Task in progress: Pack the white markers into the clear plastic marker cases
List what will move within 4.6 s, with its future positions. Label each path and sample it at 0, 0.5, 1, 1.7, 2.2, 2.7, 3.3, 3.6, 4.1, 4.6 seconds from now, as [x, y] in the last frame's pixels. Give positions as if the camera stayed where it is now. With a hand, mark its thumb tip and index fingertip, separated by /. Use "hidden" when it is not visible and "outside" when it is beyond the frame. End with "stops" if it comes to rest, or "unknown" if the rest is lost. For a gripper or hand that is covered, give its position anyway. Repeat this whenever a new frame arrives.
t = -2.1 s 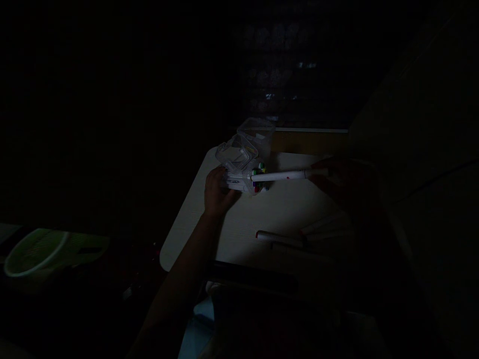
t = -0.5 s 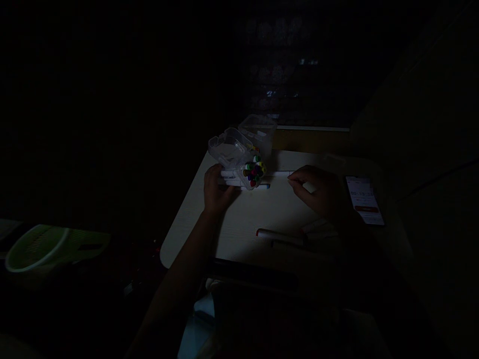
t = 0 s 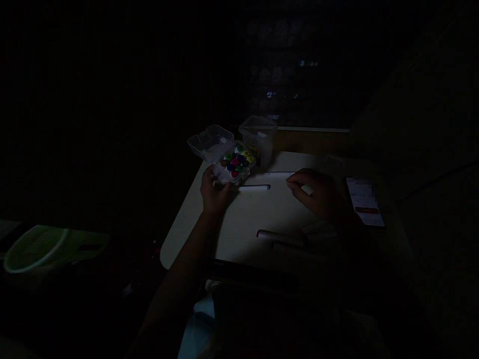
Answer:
clear marker case with handled lid and yellow label: [229, 165] [237, 169] [235, 172] [234, 170] [234, 167] stops
left hand: [234, 182]/[214, 165] [239, 187]/[224, 168] [238, 191]/[232, 173] [238, 190]/[233, 175] [238, 188]/[233, 175] [238, 188]/[234, 179] [237, 188]/[233, 173] stops
right hand: [292, 186]/[287, 189] [277, 178]/[272, 172] [240, 147]/[235, 141] [237, 154]/[234, 117] [236, 170]/[224, 153] [237, 180]/[217, 157] [227, 176]/[219, 151] [228, 171]/[217, 152] [229, 169]/[216, 152] [231, 170]/[220, 148]

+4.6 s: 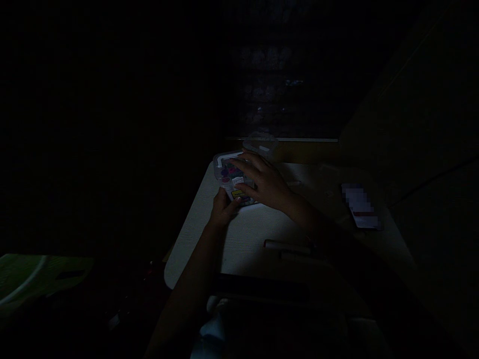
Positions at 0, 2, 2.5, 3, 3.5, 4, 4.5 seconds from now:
clear marker case with handled lid and yellow label: [237, 178] [256, 145] stops
clear open-top marker case: [260, 146] [275, 166] [246, 169] [227, 171] [236, 167] [244, 178] [247, 184]
white marker with pink end: [289, 183] [289, 183] [289, 183] [283, 185] [288, 186] [304, 179] [294, 181]
left hand: [240, 198]/[234, 184] [265, 200]/[252, 169] unknown
right hand: [238, 182]/[227, 162] [276, 183]/[285, 139] [299, 182]/[294, 170] [299, 189]/[295, 188] [305, 188]/[302, 188] [315, 174]/[310, 173] unknown

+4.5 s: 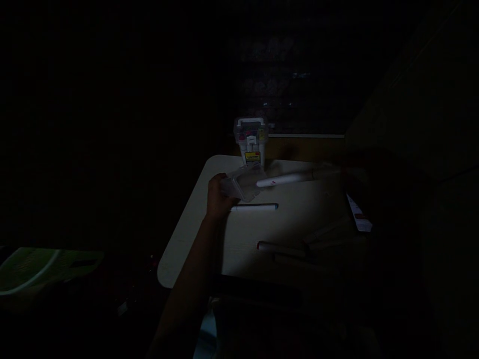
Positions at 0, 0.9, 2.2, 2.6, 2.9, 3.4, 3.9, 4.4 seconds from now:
white marker with pink end: [284, 183] [264, 186] [253, 183] stops
white marker with light blue end: [254, 207] [254, 207] [256, 209] [275, 201] [285, 198] [308, 181] [282, 185] [267, 190]

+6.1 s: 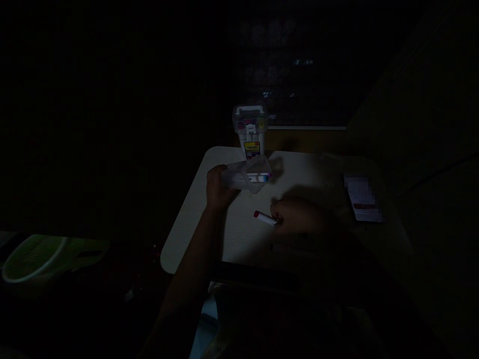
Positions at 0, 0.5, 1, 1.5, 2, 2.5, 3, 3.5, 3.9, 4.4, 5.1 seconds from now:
white marker with red end: [271, 221] [294, 180] [278, 175] [267, 182] [247, 182] stops
white marker with orange end: [320, 223] [320, 223] [320, 223] [320, 223] [320, 223] [320, 223] [308, 217] [300, 213] [297, 185] [300, 182] [289, 176]
right hand: [279, 230]/[278, 227] [291, 185]/[289, 166] [284, 180]/[281, 174] [279, 187]/[273, 179] [277, 190]/[271, 182] [288, 203]/[280, 197] [302, 227]/[299, 223] [301, 214]/[294, 214] [297, 187]/[290, 184] [311, 179]/[306, 175] [307, 179]/[306, 176]

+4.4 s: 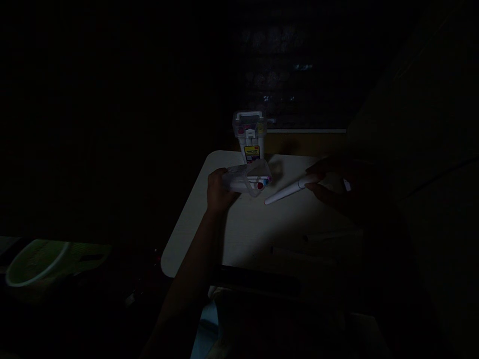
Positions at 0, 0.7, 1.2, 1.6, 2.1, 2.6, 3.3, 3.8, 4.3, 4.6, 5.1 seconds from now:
white marker with orange end: [298, 186] [287, 181] [271, 190] [261, 193] [244, 189] stops
white marker with dark purple end: [301, 255] [301, 255] [301, 255] [301, 255] [301, 255] [301, 255] [294, 256] [291, 219] [297, 188] [302, 184] [302, 182]
right hand: [310, 184]/[305, 179] [305, 183]/[304, 180] [289, 196]/[280, 191] [280, 201]/[273, 197] [281, 201]/[273, 198] [276, 247]/[272, 239] [276, 236]/[272, 236] [285, 209]/[277, 204] [313, 175]/[308, 164] [319, 171]/[316, 158] [322, 170]/[319, 158]

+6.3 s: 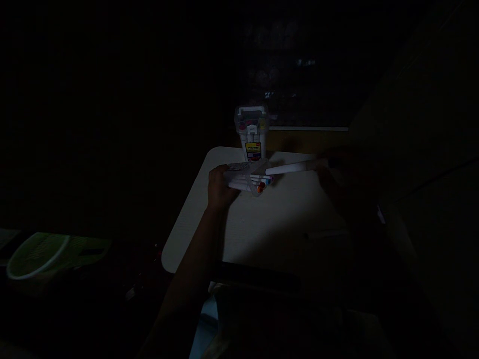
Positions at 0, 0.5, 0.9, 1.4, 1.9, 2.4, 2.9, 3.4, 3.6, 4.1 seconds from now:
white marker with dark purple end: [301, 167] [279, 174] [265, 174] [256, 174] [256, 173] [256, 174] [256, 174] [253, 173] stops
white marker with black end: [330, 234] [330, 234] [330, 234] [330, 234] [302, 224] [289, 195] [310, 179] [296, 170] [283, 174] [269, 180]
right hand: [317, 168]/[314, 159] [298, 178]/[291, 175] [294, 180]/[289, 177] [308, 228]/[300, 217] [304, 225]/[298, 223] [300, 183]/[292, 178] [330, 166]/[327, 155] [314, 167]/[314, 158] [299, 173]/[297, 169] [285, 181]/[278, 180]

